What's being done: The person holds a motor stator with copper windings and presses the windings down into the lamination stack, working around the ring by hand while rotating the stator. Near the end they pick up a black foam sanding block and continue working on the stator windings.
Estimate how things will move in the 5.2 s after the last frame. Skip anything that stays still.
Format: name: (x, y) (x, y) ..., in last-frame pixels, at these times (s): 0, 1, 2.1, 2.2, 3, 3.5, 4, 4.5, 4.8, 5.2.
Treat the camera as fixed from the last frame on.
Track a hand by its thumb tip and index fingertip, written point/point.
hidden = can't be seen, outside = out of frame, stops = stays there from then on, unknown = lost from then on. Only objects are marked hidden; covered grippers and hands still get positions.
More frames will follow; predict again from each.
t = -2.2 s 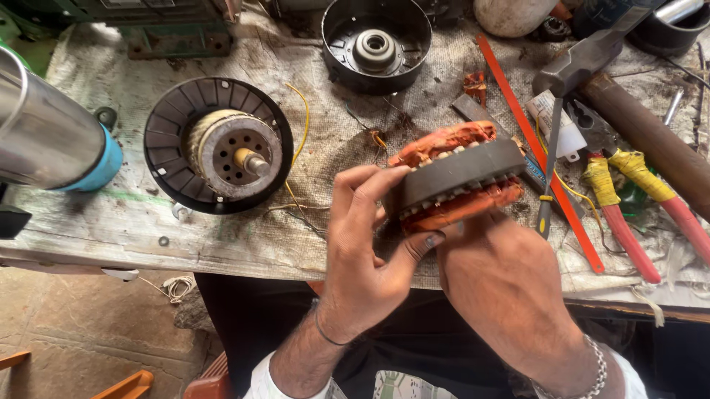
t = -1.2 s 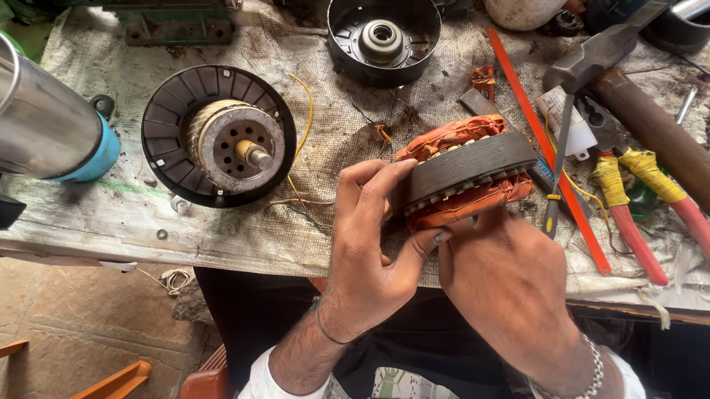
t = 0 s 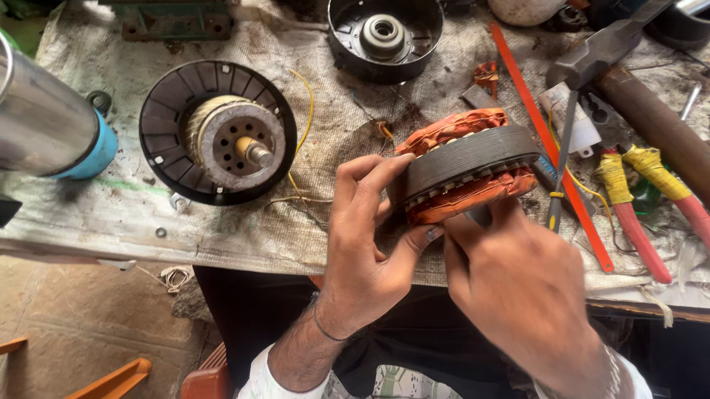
motor stator with copper windings: (467, 166) (462, 166) (453, 164) (454, 165) (451, 165) (453, 165) stops
black folded sanding pad: (479, 216) (468, 211) (463, 212) (460, 209) (458, 208) (461, 208) (459, 210) (457, 213) stops
left hand: (428, 226)/(409, 156) (424, 223)/(404, 156) (414, 220)/(395, 157) (412, 223)/(396, 158) (408, 223)/(395, 160) (416, 223)/(398, 160) (414, 225)/(397, 161) (423, 226)/(404, 163) stops
right hand: (452, 249)/(452, 229) (434, 224)/(444, 227) (428, 233)/(428, 211) (435, 232)/(440, 227) (430, 232)/(440, 233) (431, 231)/(442, 231) (435, 236)/(447, 238) (439, 240)/(444, 235) (446, 237)/(448, 224) (445, 237)/(444, 224)

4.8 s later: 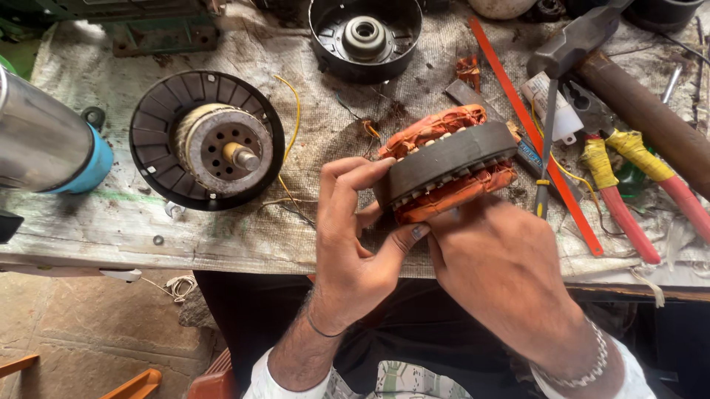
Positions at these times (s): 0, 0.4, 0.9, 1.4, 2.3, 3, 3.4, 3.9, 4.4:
motor stator with copper windings: (447, 164) (444, 161) (444, 161) (441, 159) (442, 156) (444, 159) (443, 159) (442, 161) (435, 148)
black folded sanding pad: (449, 208) (447, 210) (449, 206) (447, 203) (451, 200) (454, 204) (450, 202) (449, 198) (448, 193)
left hand: (418, 221)/(393, 161) (416, 219)/(390, 159) (412, 218)/(390, 157) (410, 216)/(387, 154) (413, 214)/(389, 156) (412, 218)/(388, 156) (405, 216)/(389, 156) (405, 218)/(389, 155) (403, 209)/(376, 146)
right hand: (440, 231)/(442, 218) (440, 230)/(438, 218) (445, 227)/(433, 212) (443, 230)/(435, 218) (449, 227)/(428, 206) (449, 229)/(423, 196) (449, 229)/(436, 212) (443, 224)/(434, 213) (439, 223)/(421, 198)

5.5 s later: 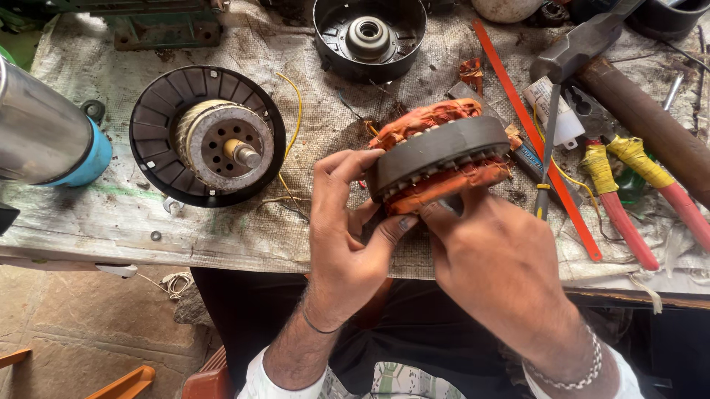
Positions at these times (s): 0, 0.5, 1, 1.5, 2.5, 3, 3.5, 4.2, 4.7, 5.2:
black folded sanding pad: (453, 204) (449, 207) (451, 209) (453, 204) (466, 206) (469, 205) (468, 209) (450, 232) stops
left hand: (405, 216)/(382, 152) (403, 218)/(381, 154) (406, 220)/(381, 157) (412, 222)/(383, 164) (421, 221)/(388, 161) (416, 220)/(388, 160) (419, 220)/(391, 162) (420, 218)/(392, 161) stops
right hand: (436, 227)/(432, 211) (432, 232)/(429, 212) (443, 243)/(428, 213) (430, 229)/(421, 210) (443, 232)/(442, 216) (439, 232)/(440, 213) (435, 237)/(449, 220) (428, 231)/(440, 214) (427, 228)/(447, 221) (427, 226)/(449, 226)

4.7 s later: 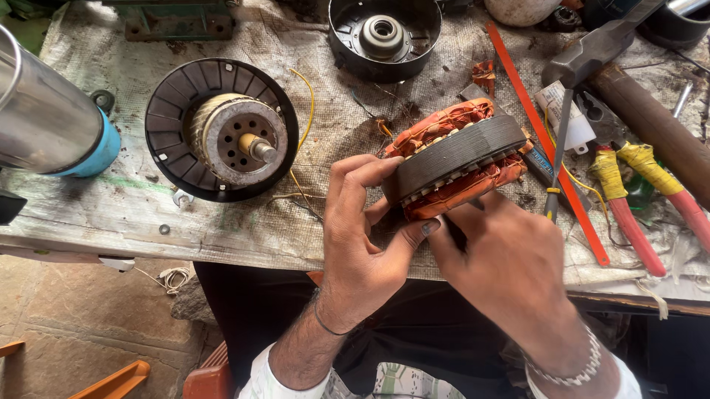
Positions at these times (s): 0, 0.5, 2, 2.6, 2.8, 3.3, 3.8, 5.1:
black folded sanding pad: (455, 231) (454, 229) (479, 226) (510, 244) (529, 221) (543, 231) (509, 225) (458, 208)
left hand: (424, 217)/(401, 160) (425, 215)/(400, 159) (425, 218)/(400, 158) (416, 215)/(389, 153) (416, 214)/(389, 153) (418, 213)/(390, 151) (418, 213)/(387, 151) (416, 214)/(395, 156)
right hand: (432, 229)/(453, 222) (433, 227)/(454, 228) (472, 265)/(460, 222) (516, 290)/(513, 203) (552, 253)/(524, 199) (587, 238)/(512, 186) (502, 244)/(491, 203) (436, 232)/(440, 210)

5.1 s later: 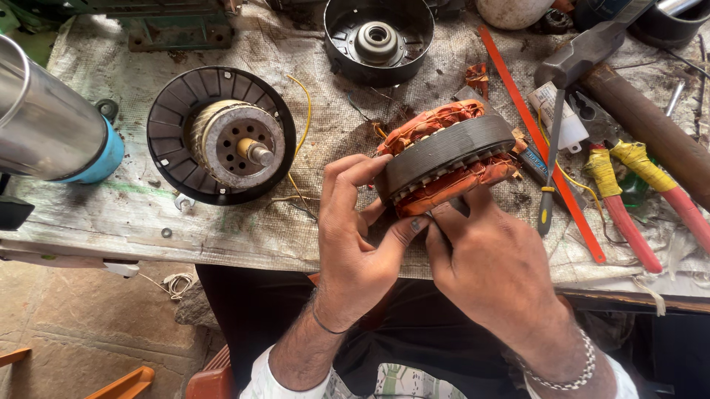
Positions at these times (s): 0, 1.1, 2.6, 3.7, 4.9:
motor stator with copper windings: (446, 157) (446, 157) (443, 156) (435, 143) (447, 155)
black folded sanding pad: (456, 208) (455, 211) (454, 228) (535, 232) (475, 229)
left hand: (414, 215)/(392, 158) (411, 217)/(392, 160) (409, 208)/(403, 125) (419, 190)/(382, 138) (418, 213)/(394, 155)
right hand: (434, 233)/(438, 211) (438, 241)/(430, 209) (444, 256)/(464, 211) (582, 196)/(501, 178) (456, 230)/(459, 193)

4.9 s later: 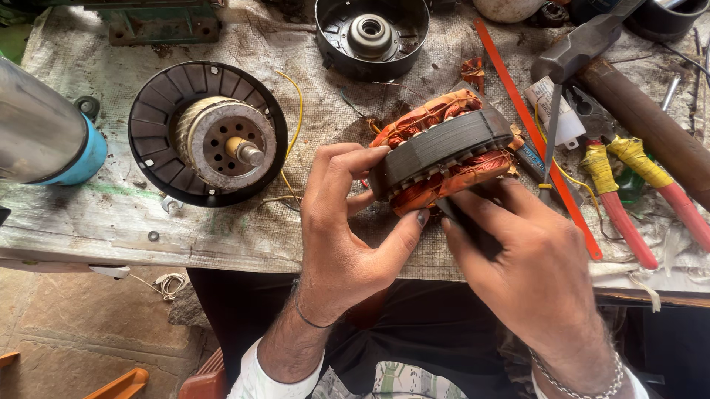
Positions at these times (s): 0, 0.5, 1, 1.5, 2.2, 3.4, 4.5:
black folded sanding pad: (472, 226) (469, 224) (451, 220) (443, 217) (453, 228) (444, 223) (439, 219)
right hand: (452, 228)/(455, 190) (455, 225)/(451, 198) (437, 217)/(441, 216) (428, 219)/(442, 229) (421, 222)/(436, 224) (425, 222)/(442, 240) (418, 214)/(437, 228)

